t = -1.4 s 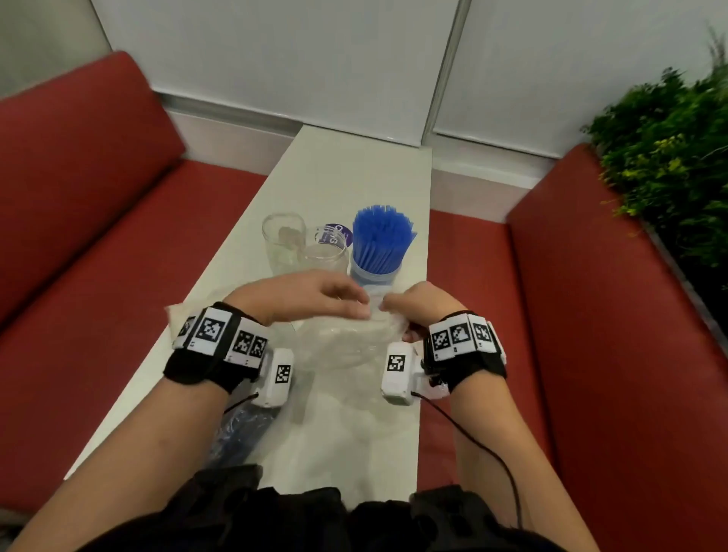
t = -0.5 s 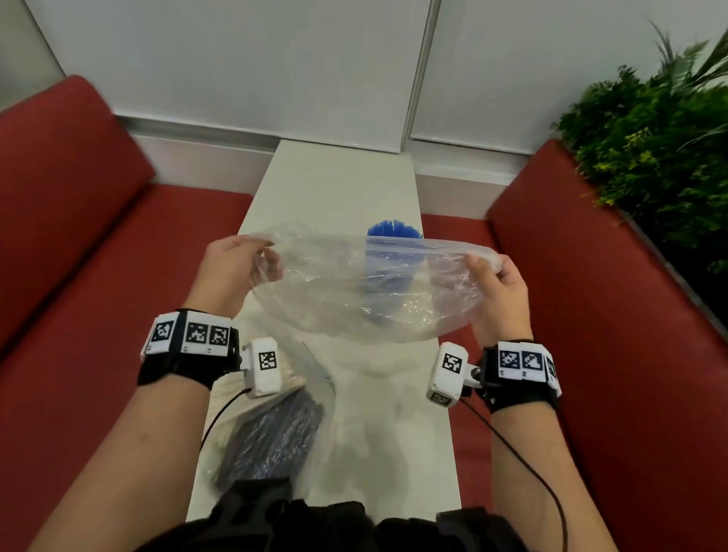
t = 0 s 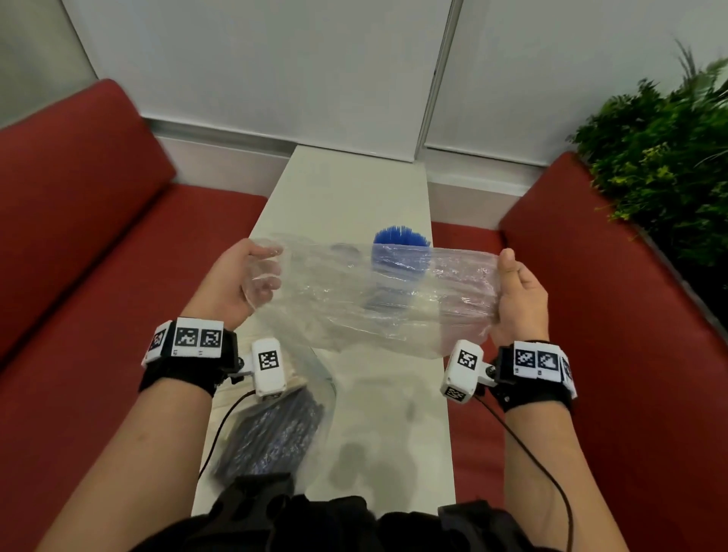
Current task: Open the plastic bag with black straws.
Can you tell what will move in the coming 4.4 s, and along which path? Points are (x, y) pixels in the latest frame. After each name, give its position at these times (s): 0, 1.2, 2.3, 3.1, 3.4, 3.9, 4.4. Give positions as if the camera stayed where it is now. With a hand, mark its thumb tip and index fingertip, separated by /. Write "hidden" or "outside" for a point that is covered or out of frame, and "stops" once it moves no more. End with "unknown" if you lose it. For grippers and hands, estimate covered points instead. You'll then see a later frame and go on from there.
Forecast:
empty clear plastic bag: (375, 296) (372, 303) (367, 312) (357, 293) (355, 288) (363, 288) (366, 284)
left hand: (269, 251)/(282, 251) (288, 204)/(297, 215) (346, 258)/(346, 261) (253, 229)/(262, 241) (251, 227)/(256, 220) (246, 223)/(252, 231) (212, 218)/(214, 226)
right hand: (505, 251)/(484, 268) (497, 274)/(501, 281) (450, 258)/(476, 218) (475, 252)/(465, 269) (485, 273)/(474, 268) (496, 261)/(488, 267) (513, 246)/(508, 258)

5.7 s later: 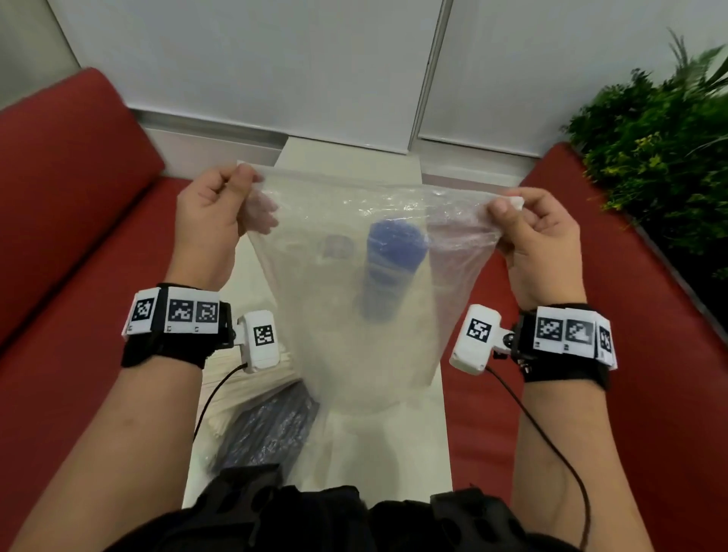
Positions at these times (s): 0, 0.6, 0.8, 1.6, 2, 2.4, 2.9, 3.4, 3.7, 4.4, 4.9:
empty clear plastic bag: (362, 285) (349, 276) (342, 315) (339, 317) (348, 318) (372, 333) (391, 397) (406, 406) (403, 395) stops
zip bag of black straws: (268, 427) (268, 427) (268, 427) (268, 427) (268, 427) (268, 427) (268, 427) (268, 427) (268, 427) (271, 388) (140, 285)
left hand: (244, 164)/(256, 176) (279, 209)/(289, 219) (228, 199)/(261, 216) (317, 235)/(325, 242) (309, 193)/(306, 169) (326, 288)/(351, 279) (359, 363)/(364, 371) (385, 401)/(395, 394) (370, 389)/(373, 386) (299, 377)/(303, 376) (287, 312)/(282, 340)
right hand: (494, 206)/(502, 197) (429, 281)/(423, 280) (439, 264)/(439, 271) (419, 288)/(459, 219) (386, 278)/(382, 280) (419, 285)/(402, 292) (432, 374)/(449, 361) (390, 441)/(397, 396) (397, 413)/(398, 405) (309, 383)/(318, 384) (272, 336)/(270, 345)

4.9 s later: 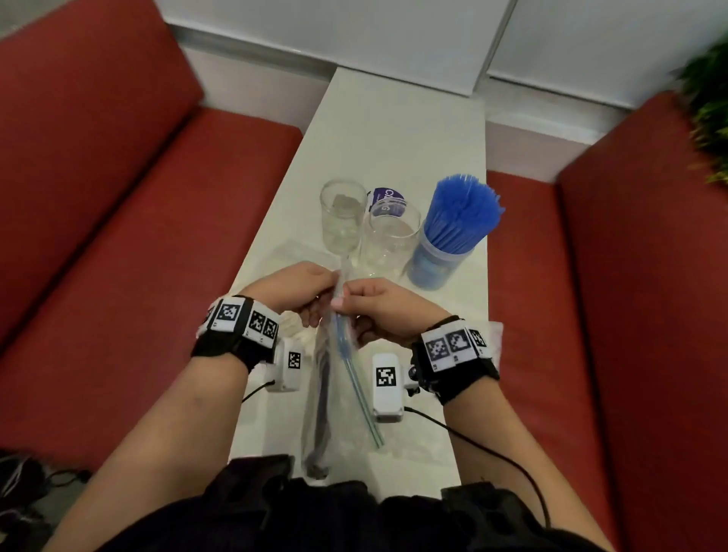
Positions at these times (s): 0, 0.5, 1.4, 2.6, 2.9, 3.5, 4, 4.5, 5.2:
zip bag of black straws: (332, 376) (267, 386) (343, 367) (346, 364) (361, 341) (360, 343) (349, 333) (330, 311) (283, 283)
left hand: (343, 275)/(336, 305) (360, 237)/(352, 272) (363, 256)/(362, 270) (360, 284)/(360, 287) (319, 261)/(326, 264) (308, 262)/(312, 271) (327, 257)/(345, 272) (327, 233)/(341, 257) (300, 242)/(316, 250)
right hand: (331, 304)/(332, 316) (339, 289)/(354, 293) (374, 253)/(367, 261) (363, 282)/(367, 292) (386, 305)/(392, 308) (393, 289)/(383, 274) (404, 252)/(382, 247) (382, 254)/(358, 261) (371, 278)/(365, 298)

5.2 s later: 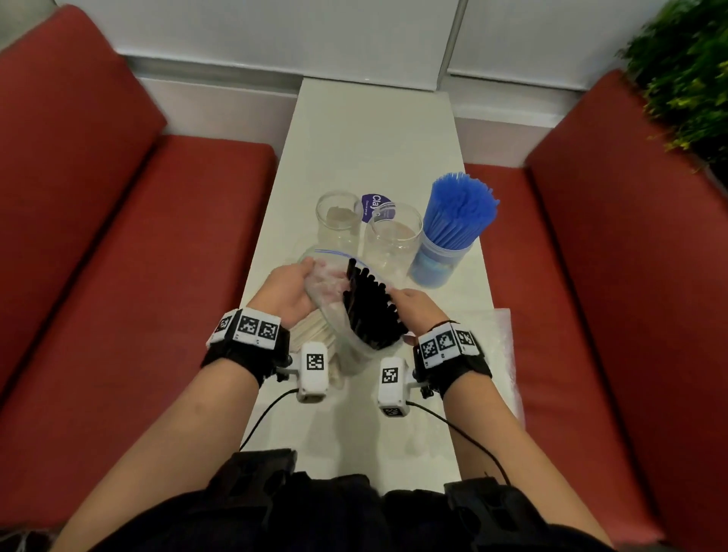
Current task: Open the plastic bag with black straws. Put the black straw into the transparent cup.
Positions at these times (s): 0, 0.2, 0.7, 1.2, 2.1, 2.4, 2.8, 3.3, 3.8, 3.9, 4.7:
zip bag of black straws: (362, 310) (351, 319) (361, 337) (351, 316) (351, 326) (348, 323) (347, 321) (348, 316) (348, 311) stops
bunch of black straws: hidden hidden hidden hidden hidden hidden hidden (381, 278) (387, 245) (397, 188) (388, 209)
left hand: (312, 261)/(329, 267) (309, 286)/(317, 270) (348, 305)/(346, 324) (315, 300)/(330, 306) (324, 299)/(337, 300) (314, 299)/(329, 297) (316, 297)/(330, 296) (317, 294)/(331, 293) (316, 288)/(331, 289) (316, 288)/(331, 289) (320, 285)/(335, 284)
right hand: (386, 285)/(384, 306) (385, 307)/(380, 317) (381, 309)/(385, 312) (400, 305)/(400, 302) (349, 339)/(364, 285) (356, 322)/(361, 307) (360, 324)/(361, 310) (357, 282)/(365, 281) (360, 242)/(375, 249) (370, 185)/(385, 194) (375, 211)/(384, 195)

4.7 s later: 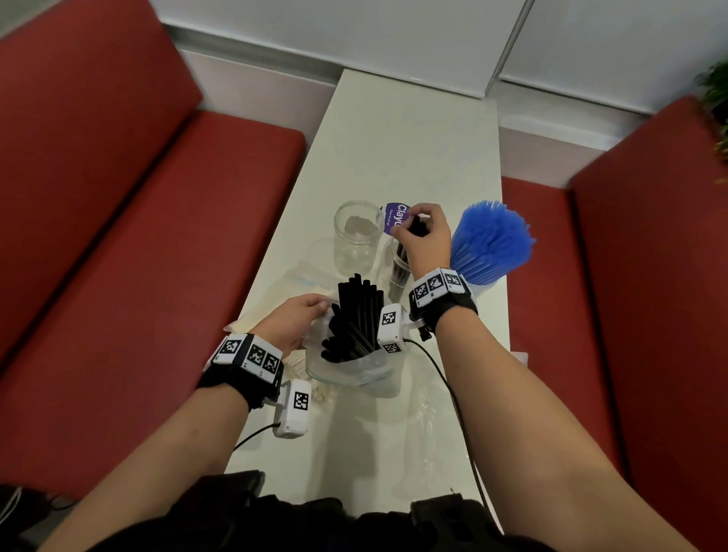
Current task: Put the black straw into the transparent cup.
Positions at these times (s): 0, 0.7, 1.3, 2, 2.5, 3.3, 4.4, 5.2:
bunch of black straws: (406, 256) (397, 283) (397, 283) (397, 283) (397, 283) (397, 283) hidden hidden
bunch of black straws: hidden hidden hidden (379, 318) (385, 322) (395, 308) (407, 253) hidden
right hand: (396, 234)/(408, 219) (430, 233)/(421, 216) (357, 335)/(365, 311) (363, 316)/(372, 300) (360, 315)/(364, 301) (375, 291)/(382, 289) (415, 228)/(417, 219) (359, 341)/(365, 315)

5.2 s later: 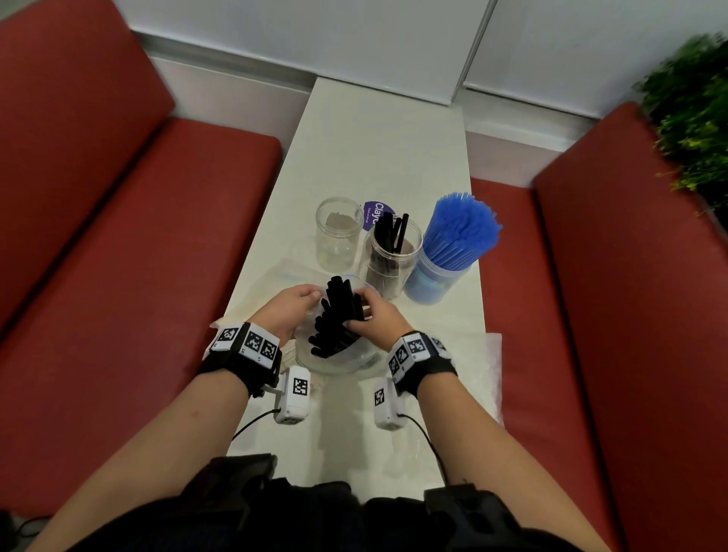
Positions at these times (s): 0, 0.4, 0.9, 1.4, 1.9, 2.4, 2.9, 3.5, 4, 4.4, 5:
bunch of black straws: hidden (366, 292) (373, 299) (450, 152) (411, 226) hidden hidden hidden hidden hidden hidden
bunch of black straws: hidden hidden hidden hidden hidden hidden hidden (383, 301) (453, 180) (423, 205) hidden
right hand: (345, 326)/(350, 303) (351, 293)/(352, 283) (350, 298)/(357, 301) (432, 124)/(431, 151) (390, 215)/(402, 218) (375, 248)/(383, 222) (356, 316)/(352, 289) (361, 287)/(368, 285) (447, 129)/(451, 161) (412, 170)/(419, 191) (365, 239)/(380, 213)

